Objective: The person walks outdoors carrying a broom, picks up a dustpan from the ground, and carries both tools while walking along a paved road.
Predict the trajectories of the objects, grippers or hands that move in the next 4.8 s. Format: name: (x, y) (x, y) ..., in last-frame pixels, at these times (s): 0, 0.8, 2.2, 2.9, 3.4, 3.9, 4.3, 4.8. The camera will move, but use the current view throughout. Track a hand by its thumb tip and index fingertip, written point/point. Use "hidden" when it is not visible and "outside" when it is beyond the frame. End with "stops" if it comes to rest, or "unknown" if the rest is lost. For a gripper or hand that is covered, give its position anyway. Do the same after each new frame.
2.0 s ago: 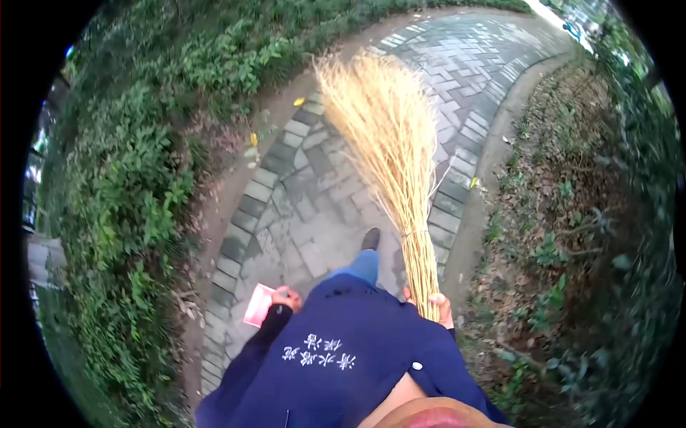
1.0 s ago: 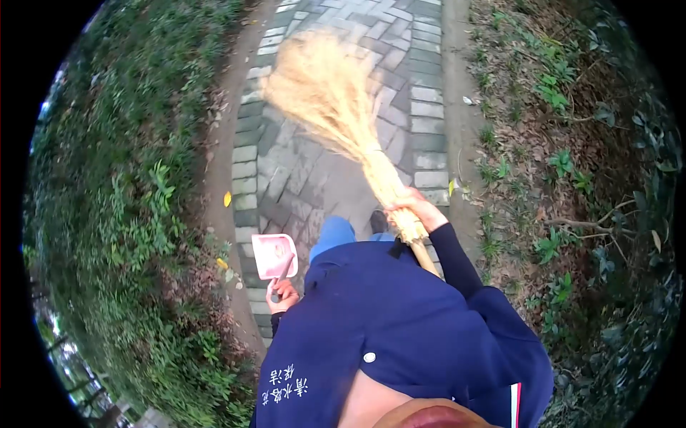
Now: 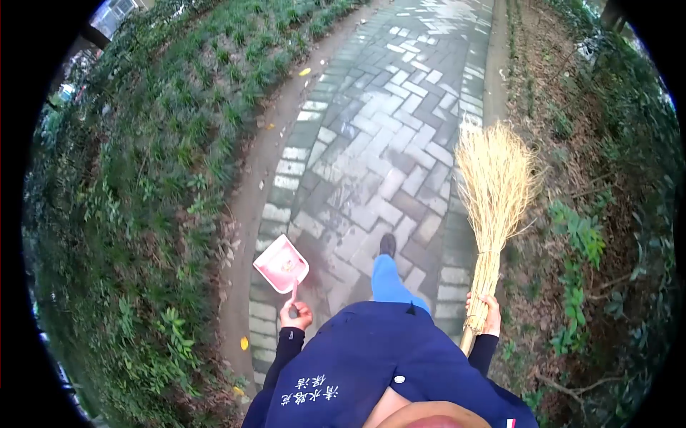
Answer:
straw broom with bamboo handle: (491, 233) (405, 43) outside outside outside outside outside outside
pink long-handled dustpan: (282, 266) (340, 101) (403, 5) outside outside outside outside outside
left hand: (291, 298)/(293, 303) (339, 101)/(337, 101) (398, 3)/(398, 2) outside outside outside outside outside
right hand: (482, 296)/(475, 291) (427, 66)/(425, 68) (449, 2)/(450, 5) outside outside outside outside outside

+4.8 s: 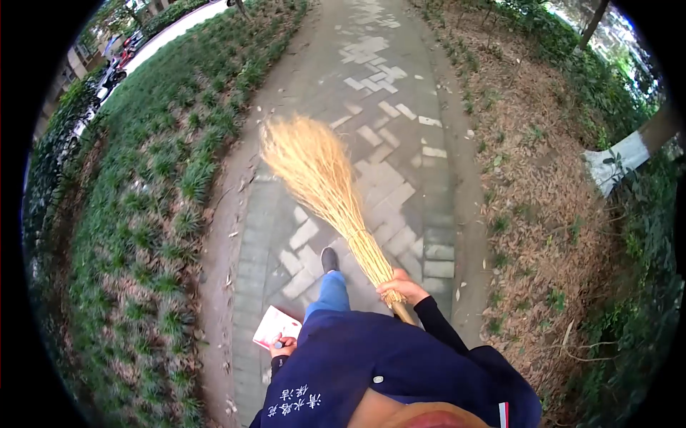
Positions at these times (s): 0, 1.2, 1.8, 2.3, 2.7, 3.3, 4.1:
straw broom with bamboo handle: (345, 217) (283, 43) (363, 10) (373, 13) outside outside outside
pink long-handled dustpan: (278, 330) (289, 107) (320, 41) (346, 12) (353, 16) (345, 4) outside
left hand: (278, 334)/(279, 342) (287, 108)/(288, 110) (329, 42)/(328, 44) (357, 15)/(357, 17) (363, 16)/(364, 17) (345, 4)/(346, 3) outside
right hand: (381, 289)/(380, 280) (330, 54)/(321, 57) (378, 18)/(377, 20) (383, 18)/(382, 19) (375, 4)/(371, 6) outside outside

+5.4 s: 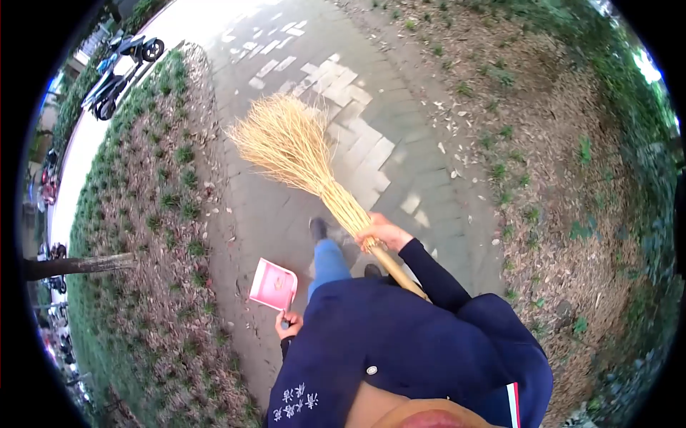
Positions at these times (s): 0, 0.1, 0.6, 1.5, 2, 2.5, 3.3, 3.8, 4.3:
straw broom with bamboo handle: (316, 180) (304, 154) (406, 74) (295, 26) (202, 68) (223, 24) outside outside outside
pink long-handled dustpan: (273, 286) (269, 265) (225, 147) (219, 92) (208, 117) (212, 89) (231, 26) (221, 15) outside
left hand: (280, 310)/(283, 317) (268, 284)/(271, 292) (224, 170)/(225, 178) (224, 102)/(224, 105) (209, 122)/(212, 123) (209, 94)/(213, 93) (226, 29)/(227, 32) (217, 16)/(219, 16) outside/(226, 1)
right hand: (360, 236)/(357, 228) (340, 202)/(338, 195) (404, 103)/(405, 104) (309, 38)/(314, 36) (238, 53)/(239, 54) (244, 24)/(245, 26) outside outside outside

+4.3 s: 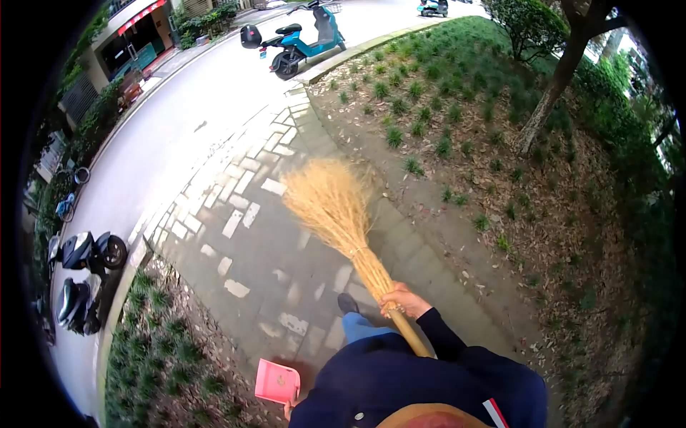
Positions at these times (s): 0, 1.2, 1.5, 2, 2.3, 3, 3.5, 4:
straw broom with bamboo handle: (353, 243) (264, 113) (223, 103) (167, 110) (158, 103) (144, 94) (123, 105) (127, 95)
pink long-handled dustpan: (278, 383) (175, 231) (166, 210) (166, 181) (155, 175) (134, 146) (124, 150) (109, 141)
left hand: (284, 396)/(287, 397) (187, 232)/(188, 235) (180, 210)/(181, 213) (167, 179)/(169, 180) (156, 172)/(157, 172) (134, 146)/(135, 146) (121, 153)/(121, 152) (109, 142)/(109, 142)
right hand: (383, 300)/(382, 293) (275, 129)/(276, 133) (233, 111)/(236, 114) (185, 105)/(186, 107) (170, 99)/(172, 101) (150, 92)/(151, 94) (128, 103)/(129, 104) (128, 96)/(129, 98)

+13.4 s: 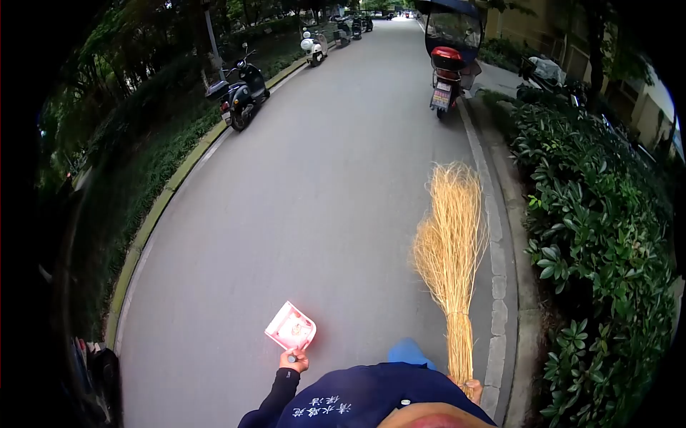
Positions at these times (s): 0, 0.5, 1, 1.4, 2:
straw broom with bamboo handle: (457, 297) (424, 126) (400, 76) (399, 64) (390, 51)
pink long-handled dustpan: (290, 327) (330, 180) (348, 119) (360, 88) (364, 74)
left hand: (295, 346)/(298, 346) (335, 199)/(339, 202) (352, 125)/(353, 126) (361, 92)/(363, 95) (368, 76)/(368, 76)
right hand: (472, 379)/(453, 376) (446, 154)/(434, 155) (417, 87)/(412, 90) (411, 71)/(407, 74) (400, 54)/(397, 56)

